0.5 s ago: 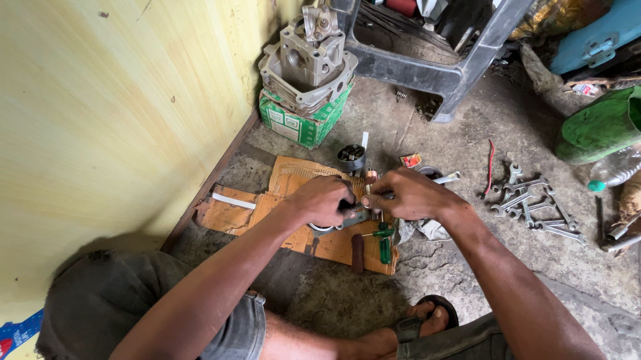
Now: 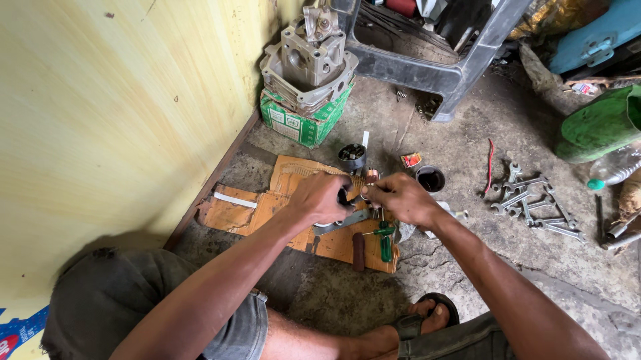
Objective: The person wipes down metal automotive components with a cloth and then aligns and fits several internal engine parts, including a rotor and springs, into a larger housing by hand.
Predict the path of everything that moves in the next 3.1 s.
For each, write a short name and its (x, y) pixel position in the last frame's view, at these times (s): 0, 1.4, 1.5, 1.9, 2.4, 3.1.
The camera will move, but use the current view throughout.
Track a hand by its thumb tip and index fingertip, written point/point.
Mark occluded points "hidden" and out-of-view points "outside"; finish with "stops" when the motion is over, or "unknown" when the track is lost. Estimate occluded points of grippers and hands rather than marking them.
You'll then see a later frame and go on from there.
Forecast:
long silver wrench: (413, 204) (403, 162) (398, 156) (407, 162) (410, 170) (418, 194)
left hand: (346, 211)/(347, 193) (353, 213)/(344, 208) (353, 212)/(349, 206) (350, 212)/(348, 202) (354, 214)/(329, 196) (352, 206)/(327, 201)
right hand: (363, 191)/(377, 210) (367, 194)/(368, 192) (372, 203)/(366, 200) (370, 199)/(366, 181) (374, 198)/(369, 190) (361, 199)/(378, 182)

